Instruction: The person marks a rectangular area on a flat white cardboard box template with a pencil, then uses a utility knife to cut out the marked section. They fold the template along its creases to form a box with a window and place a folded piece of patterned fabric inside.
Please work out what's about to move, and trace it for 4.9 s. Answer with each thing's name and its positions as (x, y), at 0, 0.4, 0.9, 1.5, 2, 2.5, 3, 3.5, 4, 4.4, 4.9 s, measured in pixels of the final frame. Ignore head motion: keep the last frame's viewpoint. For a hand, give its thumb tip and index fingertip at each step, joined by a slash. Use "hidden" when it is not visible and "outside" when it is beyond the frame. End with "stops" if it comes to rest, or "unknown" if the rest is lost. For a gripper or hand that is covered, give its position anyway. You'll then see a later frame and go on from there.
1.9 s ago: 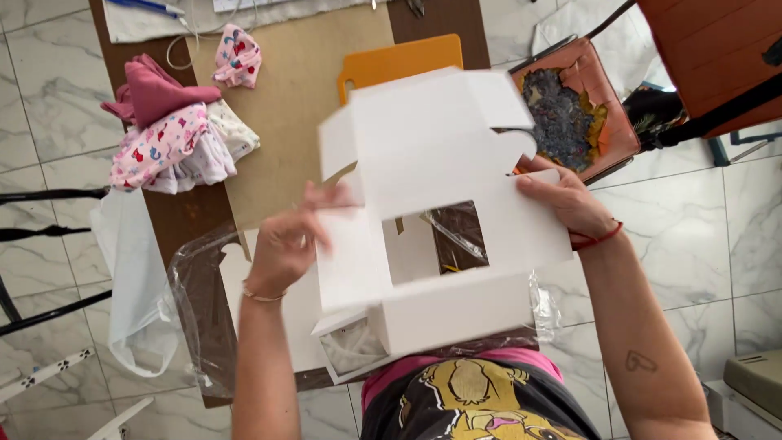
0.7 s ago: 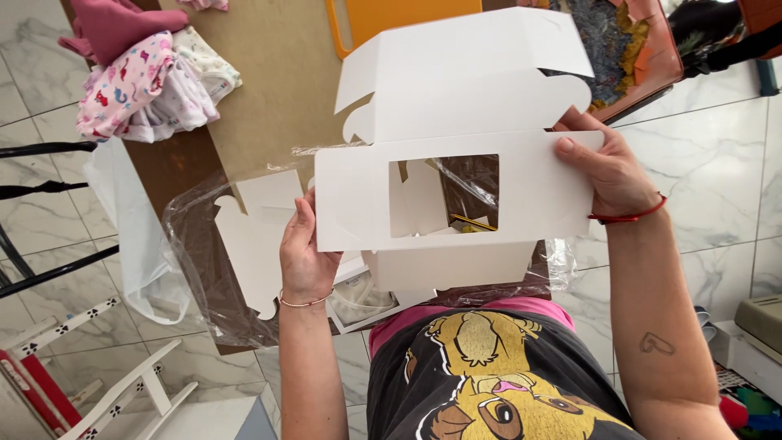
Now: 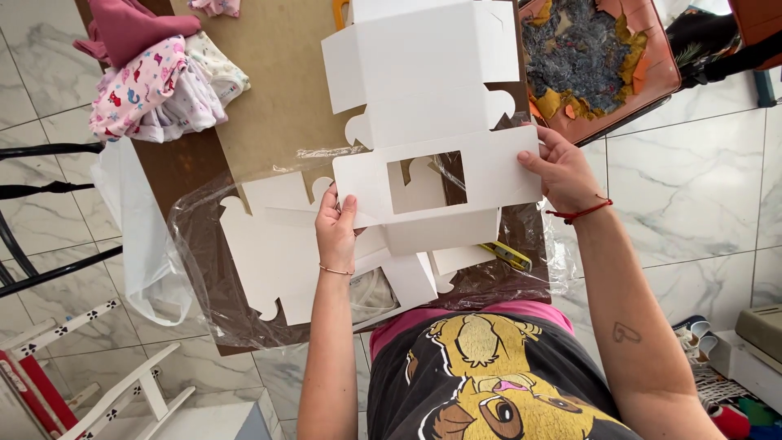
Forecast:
white cardboard box template with window: (428, 122) (429, 124) (454, 153) (403, 79) (412, 102) (405, 98) (411, 103) (409, 107) (412, 101) stops
left hand: (349, 197)/(345, 182) (350, 200)/(347, 186) (326, 230)/(285, 170) (290, 3)/(287, 13) (357, 182)/(328, 171) (430, 193)/(390, 158) (330, 223)/(316, 195) (461, 215)/(460, 208) (457, 181)/(463, 161) (461, 181)/(472, 167) (366, 176)/(388, 155)
right hand: (520, 155)/(523, 129) (527, 151)/(529, 129) (684, 100)/(596, 117) (499, 107)/(514, 69) (495, 141)/(507, 120) (449, 172)/(449, 137) (530, 172)/(517, 159) (478, 212)/(485, 202) (477, 195)/(479, 185) (471, 176)/(475, 167) (464, 175)/(467, 177)

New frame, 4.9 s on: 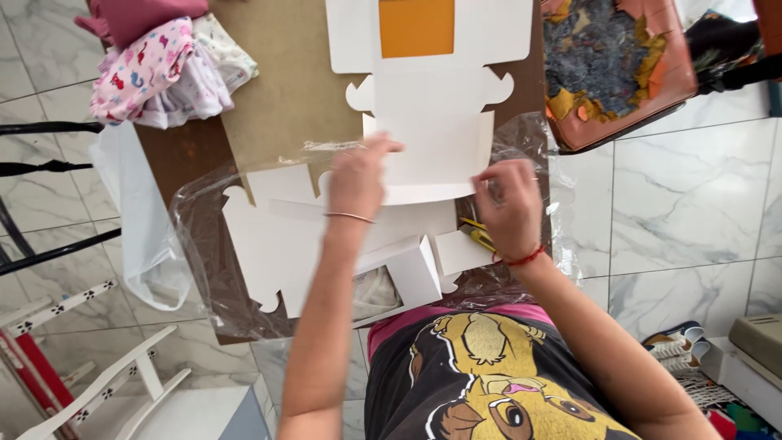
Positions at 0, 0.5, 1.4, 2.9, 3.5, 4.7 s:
white cardboard box template with window: (428, 90) (422, 100) (407, 98) (386, 118) (398, 131) (400, 150)
left hand: (373, 172)/(398, 151) (395, 169)/(391, 175) (398, 181)/(401, 180) (441, 137)/(443, 142) (456, 143)/(452, 133) (460, 136)/(459, 151)
right hand: (477, 176)/(480, 179) (391, 214)/(399, 222) (395, 196)/(412, 201) (429, 112)/(444, 112) (452, 128)/(455, 131) (454, 136)/(452, 130)

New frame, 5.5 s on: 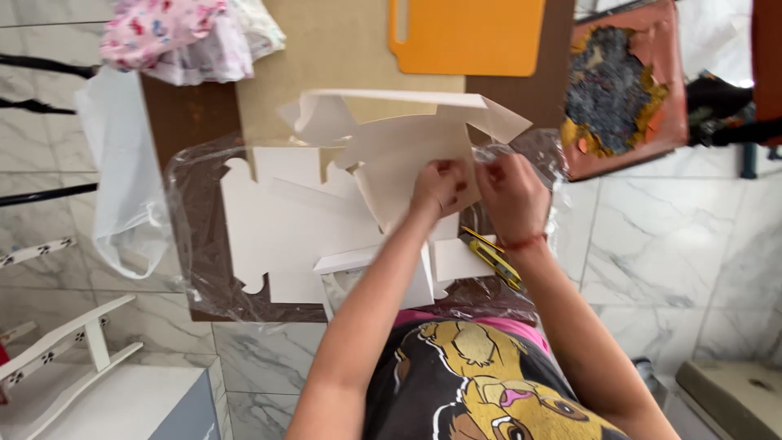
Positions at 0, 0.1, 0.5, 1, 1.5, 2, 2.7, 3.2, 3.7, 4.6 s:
white cardboard box template with window: (409, 149) (398, 136) (401, 119) (424, 152) (433, 155) (434, 156) (430, 166) (422, 186) (402, 213) (424, 211)
left hand: (467, 171)/(457, 166) (438, 190)/(434, 186) (354, 196)/(350, 183) (360, 184)/(365, 190) (356, 186)/(361, 195) (360, 184)/(360, 192) (350, 192)/(353, 186) (360, 194)/(354, 205) (372, 205)/(319, 170) (368, 196)/(382, 206)
right hand: (479, 164)/(491, 172) (458, 185)/(467, 192) (359, 139)/(335, 137) (380, 151)/(384, 160) (382, 150)/(388, 154) (381, 156)/(387, 157) (382, 151)/(384, 172) (353, 184)/(343, 184) (375, 241)/(352, 239) (458, 142)/(431, 114)

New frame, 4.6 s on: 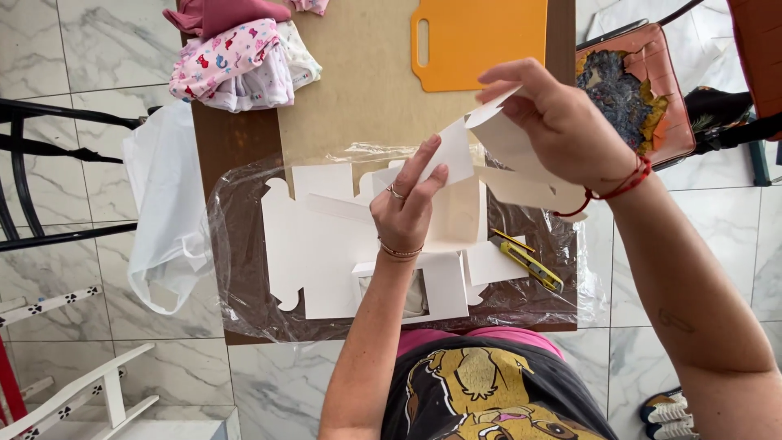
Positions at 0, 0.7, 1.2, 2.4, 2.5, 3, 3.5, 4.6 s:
white cardboard box template with window: (483, 171) (483, 194) (482, 196) (487, 192) (476, 187) (454, 173) (444, 156) (430, 159)
left hand: (427, 166)/(443, 171) (453, 169)/(457, 182) (437, 168)/(468, 166) (445, 181)/(484, 152) (434, 170)/(446, 142) (427, 138)/(383, 105) (491, 213)/(490, 211) (480, 189)/(486, 191)
right hand: (511, 103)/(486, 80) (508, 144)/(502, 144) (489, 151)/(486, 153) (511, 174)/(504, 171) (526, 188)/(537, 128) (502, 223)/(504, 140) (503, 148)/(498, 129) (481, 190)/(478, 150)

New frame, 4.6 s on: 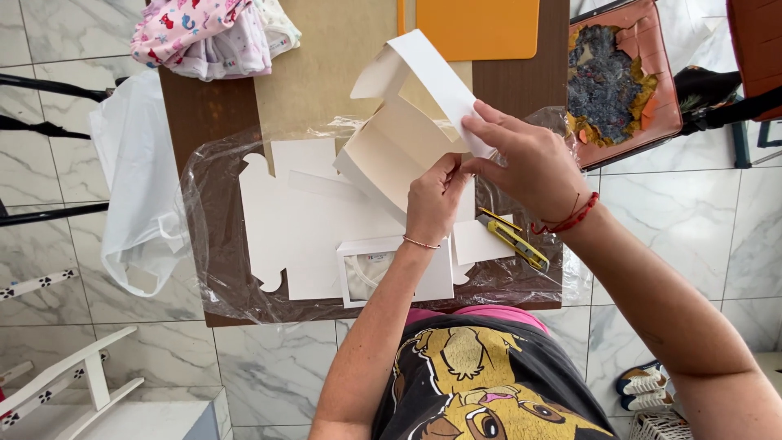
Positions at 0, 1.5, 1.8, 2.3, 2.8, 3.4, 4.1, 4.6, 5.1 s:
white cardboard box template with window: (415, 132) (417, 182) (418, 176) (413, 177) (416, 180) (395, 177) (377, 176) stops
left hand: (467, 164)/(474, 166) (354, 202)/(382, 176) (362, 208)/(376, 195) (382, 217)/(372, 177) (400, 219)/(386, 209) (455, 214)/(445, 210) (413, 222)/(400, 224) (389, 237)/(380, 251) (412, 228)/(398, 239)
right hand: (468, 165)/(465, 122) (480, 194)/(462, 172) (473, 202)/(453, 198) (465, 221)/(464, 186) (480, 203)/(487, 187) (457, 208)/(467, 209) (443, 206)/(461, 187) (419, 225)/(441, 208) (424, 225)/(439, 207)

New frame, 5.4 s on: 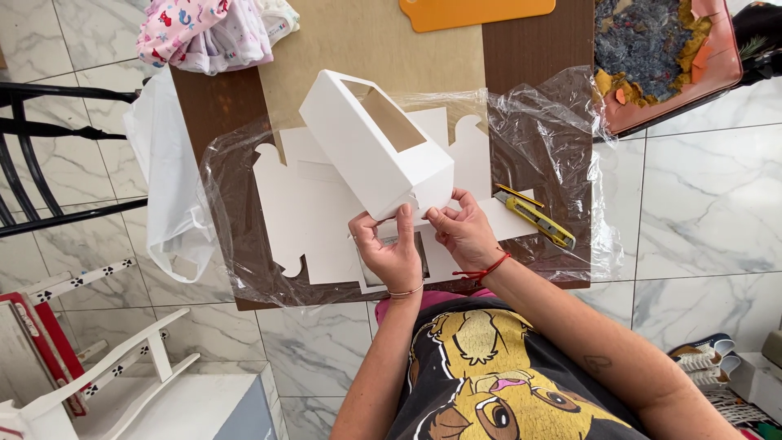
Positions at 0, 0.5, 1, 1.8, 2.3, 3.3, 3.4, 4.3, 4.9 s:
white cardboard box template with window: (376, 149) (374, 139) (389, 134) (411, 107) (408, 108) (404, 138) (406, 136) (394, 147) (402, 180)
left hand: (408, 205)/(389, 219) (420, 200)/(396, 225) (449, 193)/(434, 192) (456, 163)/(458, 142) (465, 143)/(466, 137) (468, 144)/(464, 135) (469, 144)/(464, 135) (457, 194)/(448, 166) (344, 207)/(362, 175)
right hand: (430, 208)/(443, 193) (424, 205)/(435, 193) (438, 194)/(443, 153) (473, 141)/(476, 120) (478, 123)/(492, 130) (460, 156)/(461, 104) (465, 149)/(480, 97) (477, 170)/(500, 152) (480, 172)/(441, 140)

